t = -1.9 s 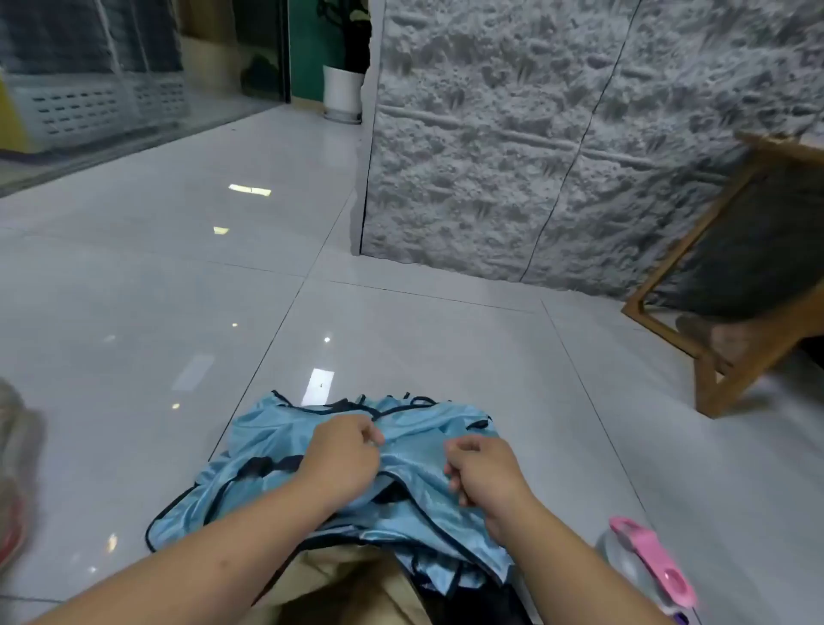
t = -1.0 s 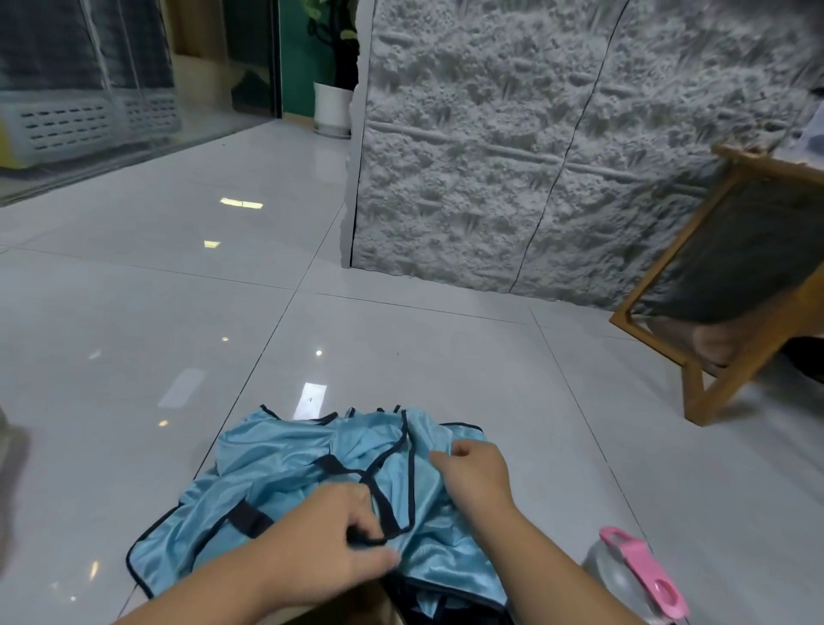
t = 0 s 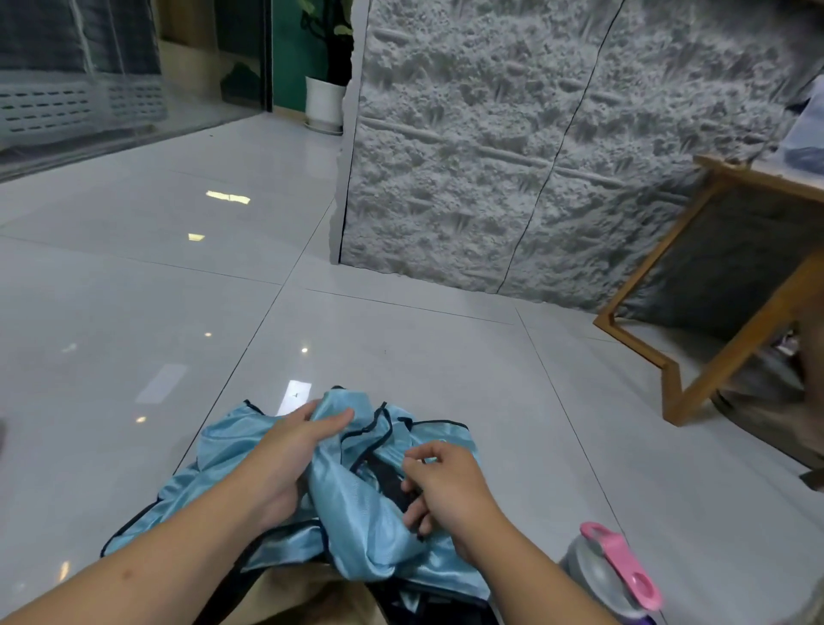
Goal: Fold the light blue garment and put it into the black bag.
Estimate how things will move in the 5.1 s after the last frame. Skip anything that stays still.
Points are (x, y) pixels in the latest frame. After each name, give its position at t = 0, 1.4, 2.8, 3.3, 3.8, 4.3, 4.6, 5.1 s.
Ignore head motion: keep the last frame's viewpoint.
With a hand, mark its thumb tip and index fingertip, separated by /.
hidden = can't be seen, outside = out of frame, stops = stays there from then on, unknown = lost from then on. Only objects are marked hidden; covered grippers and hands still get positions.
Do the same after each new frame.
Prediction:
light blue sports vest with black trim: (354, 490) (357, 461) (351, 441) (363, 456) (346, 494) (352, 514) (353, 519) (367, 498)
left hand: (361, 416)/(361, 409) (379, 314)/(387, 296) (388, 258)/(400, 254) (352, 341)/(371, 275) (293, 448)/(336, 357) (313, 509)/(361, 416) (315, 510)/(364, 418) (345, 481)/(378, 399)
right hand: (407, 461)/(405, 460) (466, 373)/(471, 404) (378, 371)/(391, 366) (387, 396)/(378, 356) (410, 453)/(412, 487) (465, 502)/(460, 497) (454, 556)/(464, 523) (452, 471)/(436, 436)

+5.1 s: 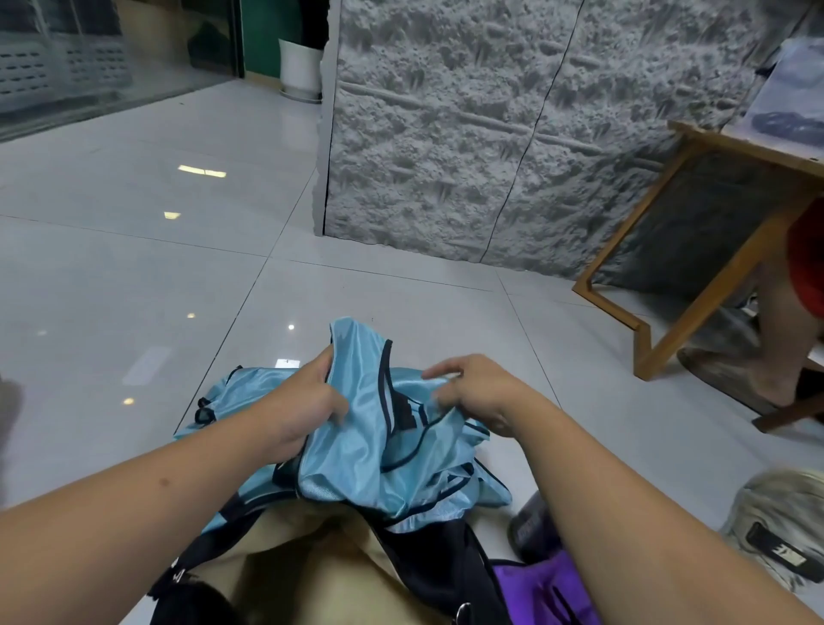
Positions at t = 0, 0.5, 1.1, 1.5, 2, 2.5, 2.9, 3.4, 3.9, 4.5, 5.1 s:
light blue sports vest with black trim: (360, 438) (370, 432) (366, 419) (367, 406) (365, 406) (367, 390) (359, 394) (357, 361) (357, 392) (362, 407) (356, 414)
left hand: (340, 424)/(368, 352) (402, 387)/(380, 340) (406, 395)/(387, 332) (383, 374)/(361, 331) (390, 363)/(391, 329) (377, 340)/(379, 310) (378, 301)/(387, 294) (341, 234)/(344, 208) (318, 257)/(321, 232) (324, 267)/(329, 245) (314, 264)/(321, 253)
right hand: (437, 414)/(422, 385) (417, 340)/(415, 350) (393, 338)/(396, 348) (423, 339)/(418, 319) (424, 356)/(400, 316) (424, 322)/(401, 343) (441, 288)/(435, 286) (511, 222)/(518, 192) (522, 279)/(495, 285) (495, 310)/(515, 264) (474, 341)/(456, 309)

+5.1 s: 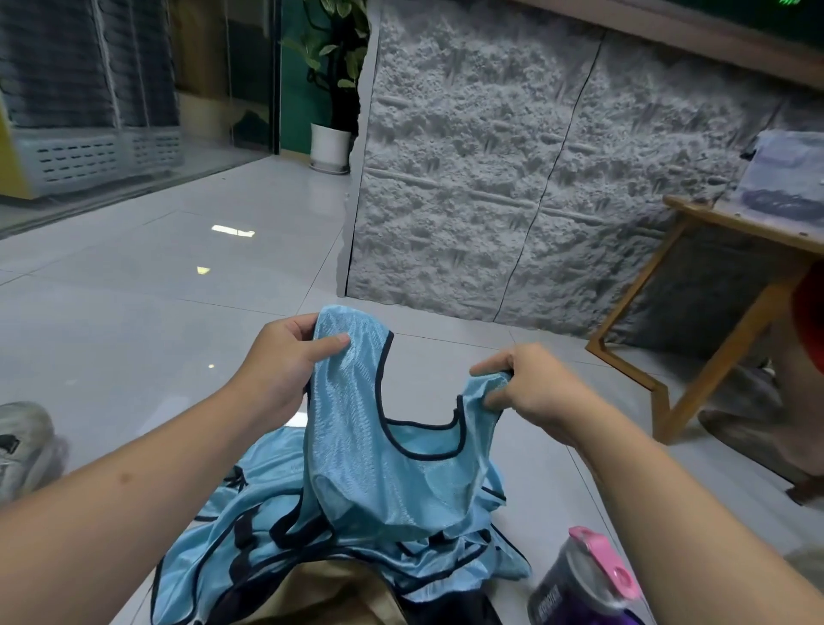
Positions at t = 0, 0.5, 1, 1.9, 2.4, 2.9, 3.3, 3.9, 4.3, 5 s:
light blue sports vest with black trim: (380, 477) (384, 449) (431, 351) (457, 328) (437, 405) (419, 453) (437, 468) (425, 452) (418, 452) (407, 454)
left hand: (348, 340)/(354, 330) (362, 327)/(361, 320) (400, 172)/(406, 161) (343, 111)/(319, 97) (367, 301)/(364, 262) (447, 322)/(428, 329) (490, 362)/(454, 324) (431, 294)/(430, 291) (417, 283)/(418, 282) (403, 274)/(411, 269)
right hand: (487, 409)/(470, 378) (506, 336)/(509, 353) (607, 152)/(602, 182) (657, 144)/(690, 172) (537, 305)/(554, 321) (470, 340)/(464, 345) (491, 291)/(449, 321) (454, 418)/(433, 376) (433, 391)/(445, 377) (429, 462)/(444, 426)

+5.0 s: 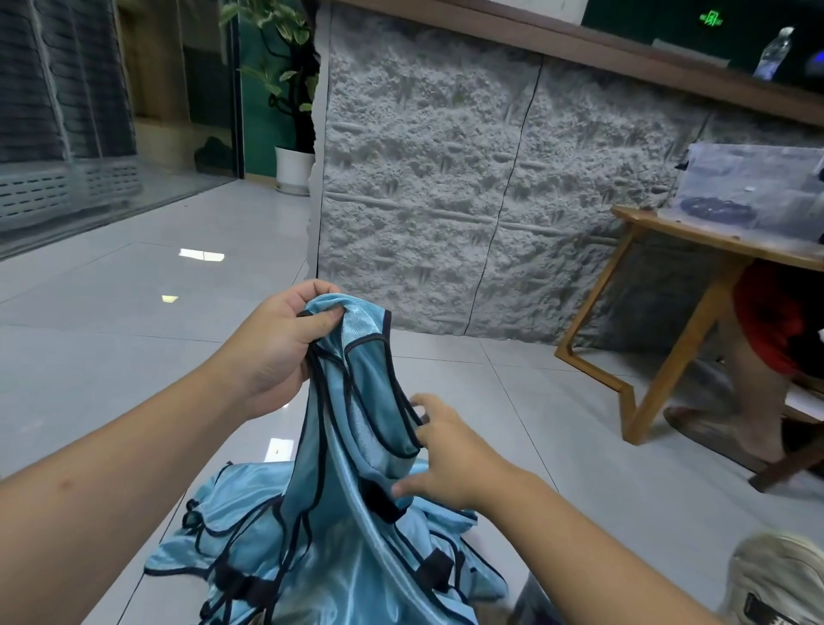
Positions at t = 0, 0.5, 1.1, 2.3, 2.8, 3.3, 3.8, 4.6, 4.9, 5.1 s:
light blue sports vest with black trim: (360, 490) (377, 466) (405, 338) (393, 304) (394, 343) (412, 413) (389, 414) (374, 446) (376, 460) (383, 443)
left hand: (344, 308)/(350, 304) (318, 286)/(327, 289) (381, 31)/(405, 52) (348, 203)/(374, 197) (343, 182)/(360, 204) (381, 347)/(395, 329) (316, 274)/(352, 309) (349, 336)/(371, 343) (321, 355)/(325, 355) (336, 293)/(374, 331)
right hand: (387, 494)/(404, 453) (453, 420)/(464, 419) (476, 326)/(504, 299) (457, 342)/(452, 338) (485, 355)/(454, 295) (468, 312)/(470, 262) (421, 354)/(416, 322) (409, 383)/(459, 297) (433, 353)/(427, 302) (449, 338)/(439, 317)

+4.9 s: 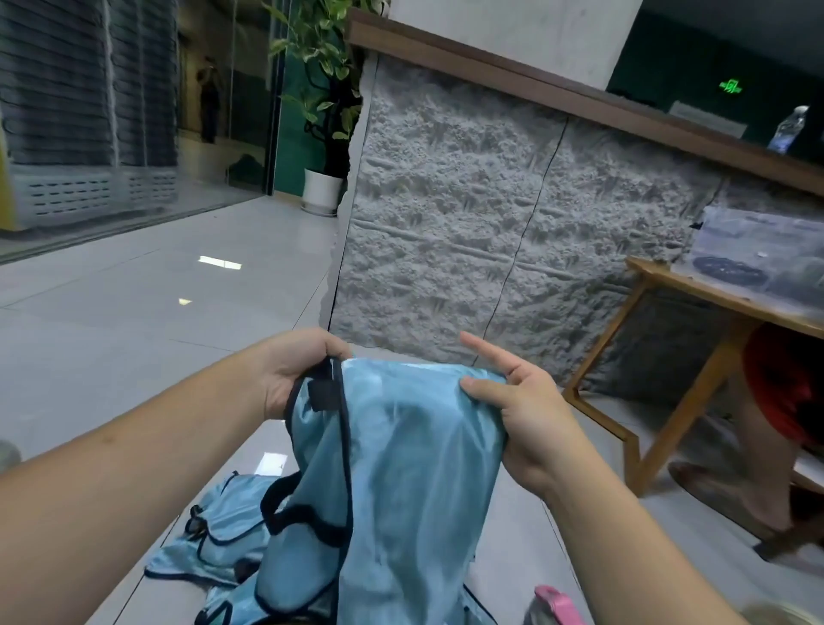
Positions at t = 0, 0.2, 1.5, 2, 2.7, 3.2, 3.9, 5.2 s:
light blue sports vest with black trim: (393, 483) (400, 468) (400, 482) (410, 514) (396, 452) (358, 487) (400, 489) (395, 456)
left hand: (348, 378)/(354, 379) (371, 324)/(399, 361) (382, 343)/(379, 382) (364, 430)/(380, 421) (375, 362)/(383, 359) (372, 354)/(387, 370) (376, 448)/(365, 425) (376, 417)/(362, 408)
right hand: (454, 387)/(452, 339) (469, 375)/(461, 354) (472, 386)/(467, 363) (463, 445)/(454, 408) (469, 375)/(456, 369) (413, 466)/(388, 438) (433, 451)/(448, 398) (449, 430)/(437, 420)

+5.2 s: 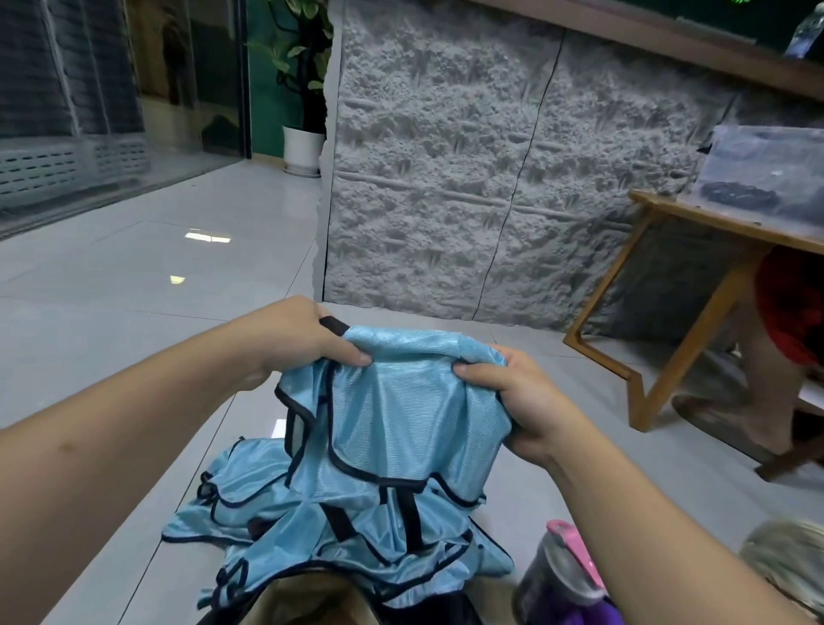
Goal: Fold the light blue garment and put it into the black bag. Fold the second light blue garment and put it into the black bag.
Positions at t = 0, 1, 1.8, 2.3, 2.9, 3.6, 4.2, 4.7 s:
light blue sports vest with black trim: (397, 406) (377, 540) outside outside outside outside outside outside
black bag with tan lining: (328, 602) (328, 602) (328, 602) (328, 602) (328, 602) (328, 602) outside outside
left hand: (373, 367)/(357, 360) (332, 503)/(337, 484) outside outside outside outside (361, 624)/(353, 622) (343, 487)/(349, 473)
right hand: (452, 376)/(438, 366) (435, 511)/(424, 493) outside outside outside outside outside (443, 475)/(453, 460)

